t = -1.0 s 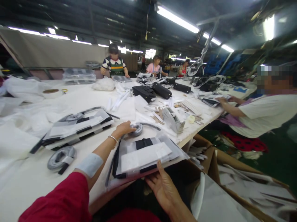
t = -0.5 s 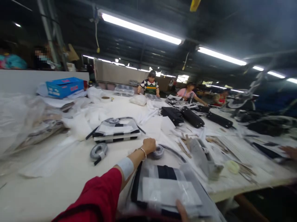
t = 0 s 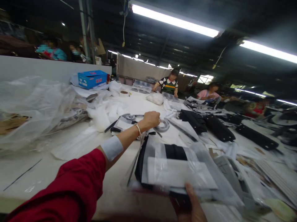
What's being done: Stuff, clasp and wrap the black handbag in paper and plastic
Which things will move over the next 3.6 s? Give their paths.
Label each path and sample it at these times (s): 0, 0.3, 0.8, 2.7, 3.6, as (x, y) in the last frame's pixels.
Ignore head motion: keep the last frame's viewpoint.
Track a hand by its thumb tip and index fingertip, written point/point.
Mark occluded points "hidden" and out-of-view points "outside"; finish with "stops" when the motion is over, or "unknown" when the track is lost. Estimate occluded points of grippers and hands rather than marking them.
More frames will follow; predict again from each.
plastic-wrapped handbag package: (176, 166) (145, 116) (139, 122) (141, 100) (141, 100)
stack of wrapped handbags: (123, 126) (123, 126) (132, 132) (139, 107) (139, 107)
coiled strap in plastic: (116, 147) (116, 147) (116, 147) (116, 147) (130, 140)
left hand: (160, 120)/(158, 118) (135, 96)/(135, 89) (112, 123)/(114, 124) (123, 127)/(123, 128) (132, 132)/(133, 130)
right hand: (183, 184)/(182, 181) (150, 123)/(150, 124) (141, 128)/(139, 135) (133, 136)/(135, 129) (175, 182)/(175, 169)

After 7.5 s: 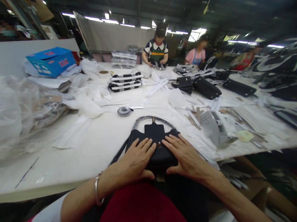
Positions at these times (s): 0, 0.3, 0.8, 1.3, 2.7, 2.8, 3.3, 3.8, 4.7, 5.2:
left hand: (154, 177)/(157, 145) (146, 154)/(153, 139) (144, 154)/(156, 146) (141, 163)/(154, 156) (157, 149)/(155, 148) (159, 147)/(156, 147) (157, 145)/(157, 146) (159, 145)/(162, 142) stops
right hand: (169, 170)/(163, 142) (165, 156)/(159, 140) (171, 152)/(160, 145) (172, 160)/(163, 148) (161, 145)/(157, 146) (162, 145)/(158, 146) (170, 145)/(166, 142) (192, 126)/(189, 126) (195, 120)/(191, 117) (181, 111)/(179, 109)

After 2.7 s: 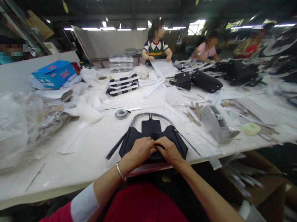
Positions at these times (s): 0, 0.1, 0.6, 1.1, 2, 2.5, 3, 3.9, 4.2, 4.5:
white tissue paper sheet: hidden hidden hidden hidden hidden (172, 106) (153, 100) (151, 133) (148, 139) (150, 139)
left hand: (154, 149)/(152, 148) (155, 148)/(152, 148) (153, 145)/(153, 146) (155, 145)/(159, 142) (154, 144)/(159, 141) (154, 146)/(158, 142) (153, 142)/(157, 141) (135, 130)/(138, 126) (119, 127)/(129, 123) (134, 134)/(132, 124)
right hand: (157, 145)/(153, 146) (158, 145)/(154, 146) (165, 144)/(160, 142) (188, 123)/(184, 123) (194, 117)/(190, 114) (178, 108)/(176, 107) (158, 96)/(159, 99) (157, 149)/(151, 149) (157, 151)/(147, 149) (153, 159)/(148, 149)

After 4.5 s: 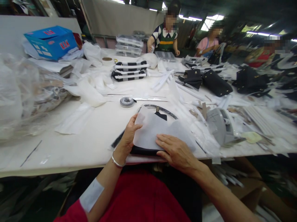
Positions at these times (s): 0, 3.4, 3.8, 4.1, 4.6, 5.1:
white tissue paper sheet: (159, 132) hidden hidden (172, 128) (153, 132) (157, 130)

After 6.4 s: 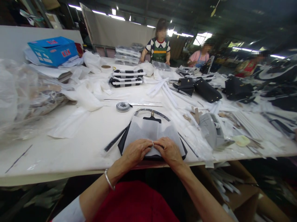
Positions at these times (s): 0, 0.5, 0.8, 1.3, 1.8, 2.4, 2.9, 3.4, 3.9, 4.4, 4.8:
black handbag with gold clasp: (152, 139) (153, 141) (152, 140) (151, 140) (151, 142) (149, 142) (154, 145) (158, 145) stops
white tissue paper sheet: (152, 135) (152, 136) (152, 136) (151, 135) (151, 138) (150, 141) (155, 142) (156, 143) stops
left hand: (150, 149)/(154, 145) (151, 149)/(153, 144) (151, 148)/(150, 151) (152, 148)/(156, 139) (149, 148)/(152, 137) (153, 133)/(153, 132) (152, 133)/(150, 133) (152, 134)/(150, 132) (151, 131)/(146, 131) (148, 127)/(146, 129) (144, 126)/(145, 127)
right hand: (155, 145)/(152, 144) (154, 146)/(154, 147) (155, 146)/(152, 144) (155, 146)/(151, 142) (151, 138)/(149, 130) (150, 140)/(149, 132) (155, 124)/(153, 122) (152, 129)/(154, 129) (154, 129)/(157, 133) (156, 124)/(159, 115) (157, 124)/(160, 116)

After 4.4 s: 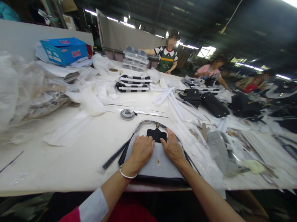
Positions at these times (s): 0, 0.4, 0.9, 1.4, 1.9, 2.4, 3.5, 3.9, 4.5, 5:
black handbag with gold clasp: (157, 159) (158, 160) (156, 161) (156, 165) (156, 163) (158, 164) (161, 165) (159, 164) (154, 162) (155, 162)
white tissue paper sheet: (157, 159) (158, 160) (157, 166) (157, 169) (157, 167) (156, 165) (160, 163) stops
left hand: (154, 141)/(151, 143) (149, 140)/(151, 141) (141, 139)/(146, 133) (142, 139)/(148, 134) (143, 139)/(148, 135) (147, 143)/(153, 141) (160, 162)/(158, 168) stops
right hand: (163, 138)/(166, 128) (164, 139)/(167, 130) (164, 154)/(157, 152) (161, 166)/(156, 162) (159, 166)/(154, 163) (159, 168)/(156, 160) (164, 172)/(160, 165) (164, 171)/(160, 171) (163, 168)/(162, 171) (164, 164)/(163, 167)

